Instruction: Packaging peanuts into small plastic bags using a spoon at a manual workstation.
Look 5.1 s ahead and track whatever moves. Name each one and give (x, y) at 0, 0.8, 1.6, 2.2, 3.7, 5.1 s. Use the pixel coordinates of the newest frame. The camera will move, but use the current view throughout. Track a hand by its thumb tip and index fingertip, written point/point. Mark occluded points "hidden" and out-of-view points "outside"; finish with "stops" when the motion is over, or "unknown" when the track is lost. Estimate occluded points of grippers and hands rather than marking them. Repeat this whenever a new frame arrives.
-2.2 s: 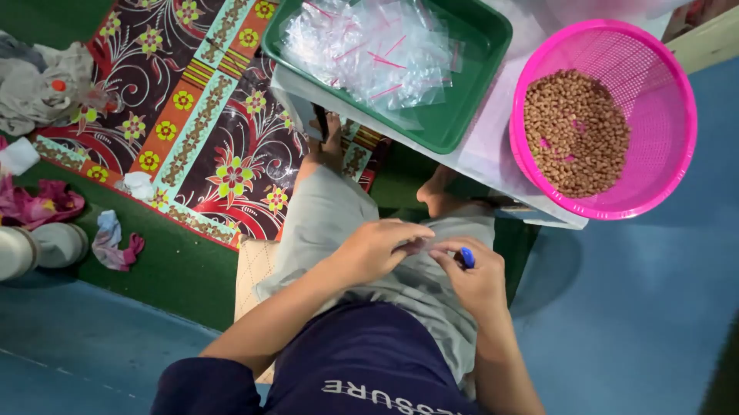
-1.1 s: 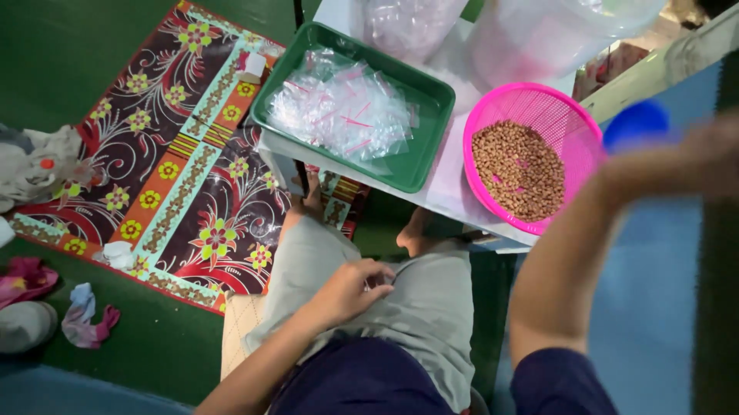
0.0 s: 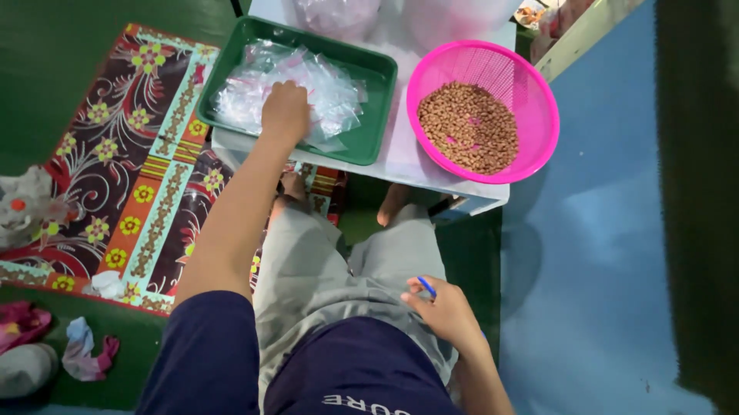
blue plastic spoon: (430, 289) (424, 279) (416, 268) (415, 268) (499, 162) (390, 240)
small clear zip bag: hidden (322, 179) (379, 258) (383, 270) (366, 259) (344, 231)
left hand: (302, 107)/(300, 103) (332, 180)/(328, 181) (372, 266)/(371, 268) (372, 281)/(380, 268) (366, 260)/(362, 257) (345, 235)/(332, 229)
right hand: (407, 301)/(411, 288) (397, 281)/(394, 277) (388, 267)/(388, 264) (393, 270)/(395, 270) (509, 176)/(508, 169) (409, 266)/(408, 252)

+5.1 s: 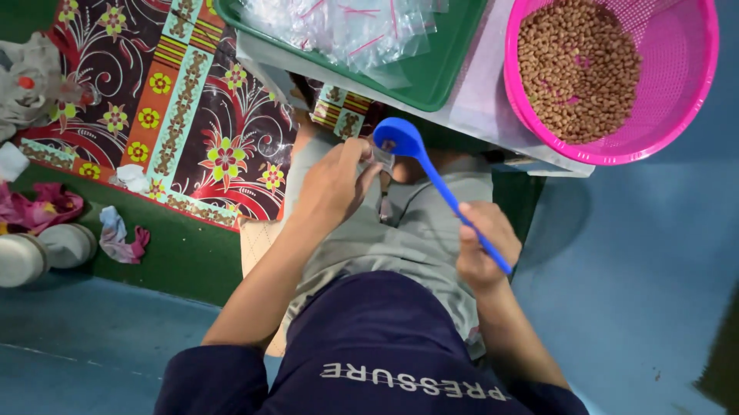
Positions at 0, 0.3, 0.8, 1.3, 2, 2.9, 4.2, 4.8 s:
blue plastic spoon: (439, 184) (426, 195) (485, 216) (449, 223) (462, 211) (487, 176) (472, 242) (459, 205)
small clear zip bag: (380, 159) (374, 161) (379, 190) (409, 212) (413, 213) hidden hidden hidden
small clear zip bag: hidden hidden hidden hidden hidden hidden outside (420, 203)
left hand: (381, 164)/(365, 156) (376, 158)/(360, 154) (391, 186)/(380, 186) (401, 214)/(411, 199) (409, 222)/(408, 196) (362, 203)/(367, 185) outside (411, 200)/(418, 204)
right hand: (459, 224)/(459, 202) (437, 240)/(438, 222) (476, 212)/(466, 206) (415, 213)/(416, 209) (432, 223)/(432, 218) (429, 153)/(440, 133) (424, 222)/(429, 209) (429, 218)/(430, 202)

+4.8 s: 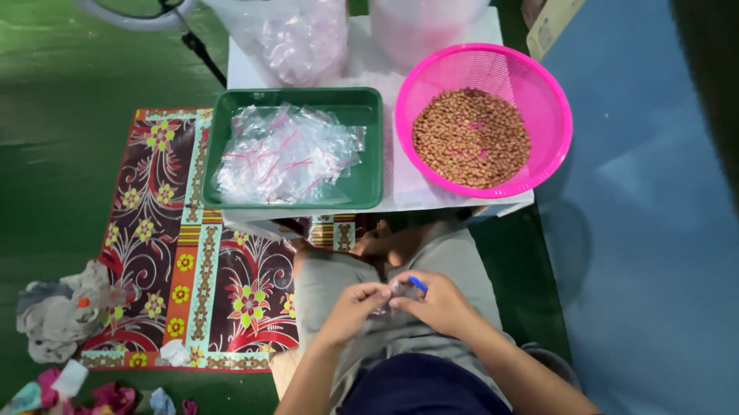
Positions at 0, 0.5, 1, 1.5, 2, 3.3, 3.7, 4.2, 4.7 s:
blue plastic spoon: (420, 286) (444, 293) (449, 289) (419, 277) (430, 280) (476, 170) (485, 170) (494, 179) (428, 257)
small clear zip bag: (390, 295) (390, 266) (396, 280) (384, 274) (393, 286) (387, 312) (380, 303) (370, 290) (355, 270)
left hand: (385, 295)/(394, 296) (376, 280)/(379, 273) (377, 277)/(379, 272) (390, 291)/(385, 292) (388, 288)/(383, 286) (389, 323)/(382, 317) (391, 322)/(380, 318) (369, 298)/(362, 295) (363, 278)/(342, 272)
right hand: (398, 306)/(395, 291) (410, 274)/(409, 264) (415, 270)/(414, 262) (389, 290)/(393, 281) (401, 284)/(408, 285) (487, 186)/(484, 174) (507, 183)/(503, 171) (535, 196)/(528, 184) (466, 283)/(463, 261)

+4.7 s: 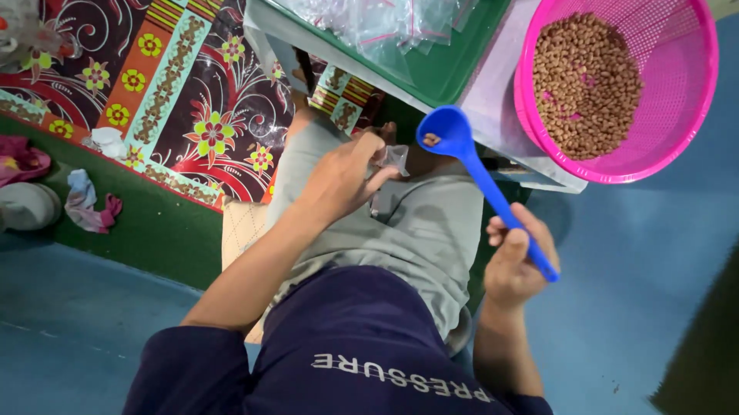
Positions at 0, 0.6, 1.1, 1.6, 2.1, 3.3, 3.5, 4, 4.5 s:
blue plastic spoon: (485, 184) (466, 201) (463, 224) (454, 226) (448, 228) outside (565, 74) (473, 251) (470, 247)
small clear zip bag: (393, 159) (391, 152) (401, 210) (410, 216) (410, 214) hidden hidden hidden hidden
left hand: (397, 172)/(378, 155) (400, 164)/(380, 149) (407, 211)/(402, 209) (407, 218)/(414, 203) (409, 214)/(407, 209) (407, 222)/(410, 216) (391, 226)/(396, 218) (334, 7)/outside outside
right hand: (519, 230)/(517, 205) (476, 262)/(477, 232) (435, 209)/(444, 189) (422, 221)/(424, 218) (418, 217)/(420, 210) outside (529, 76)/(565, 25) (429, 238)/(439, 229) (413, 233)/(421, 210)

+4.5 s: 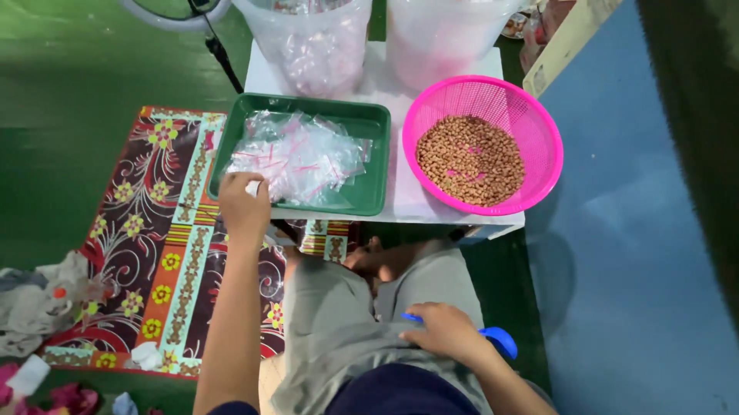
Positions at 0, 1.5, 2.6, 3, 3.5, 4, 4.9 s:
blue plastic spoon: (464, 332) (429, 313) (453, 302) (416, 299) (440, 313) (426, 297) (473, 183)
small clear zip bag: (253, 187) (390, 295) (371, 281) (384, 287) (389, 309) (389, 312) (374, 312)
left hand: (263, 186)/(262, 182) (387, 307)/(389, 288) (364, 294)/(366, 289) (381, 311)/(381, 307) (380, 313)/(374, 303) (375, 310)/(383, 314) (372, 313)/(369, 314)
right hand: (408, 337)/(411, 313) (407, 303)/(397, 300) (417, 285)/(432, 278) (385, 317)/(390, 306) (403, 312)/(410, 312) (409, 307)/(414, 310) (485, 196)/(485, 186)

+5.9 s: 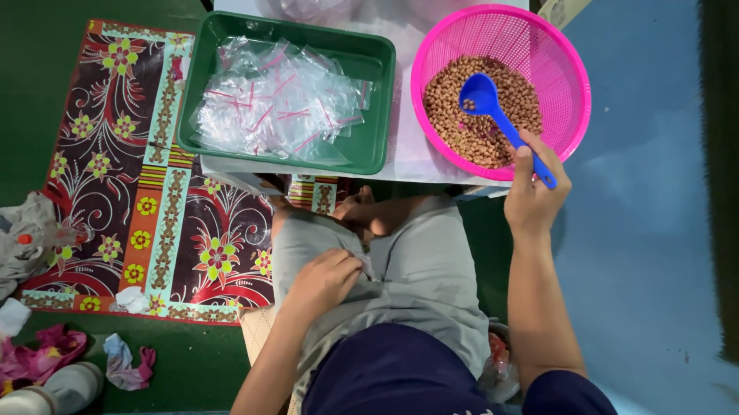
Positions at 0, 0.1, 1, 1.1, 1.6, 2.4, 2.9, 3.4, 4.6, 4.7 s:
blue plastic spoon: (505, 126) (505, 127) (512, 125) (511, 125) (512, 128) (492, 136) (505, 137) (429, 214) (410, 259) (402, 265)
small clear zip bag: (366, 265) (367, 265) (366, 263) (365, 263) (365, 265) (366, 264) (362, 262) (344, 232) (355, 269) (374, 262)
left hand: (360, 270)/(358, 269) (360, 269)/(358, 269) (360, 267)/(355, 268) (361, 268)/(356, 268) (362, 269)/(356, 271) (360, 269)/(356, 269) (357, 268)/(351, 269) (343, 242)/(333, 228) (354, 268)/(354, 259) (364, 277)/(365, 265)
right hand: (527, 147)/(522, 135) (527, 147)/(520, 136) (531, 148)/(527, 137) (530, 148)/(526, 137) (534, 149)/(529, 138) (512, 148)/(506, 140) (535, 152)/(522, 142) (472, 233)/(462, 219) (389, 272)/(387, 237) (383, 274)/(380, 245)

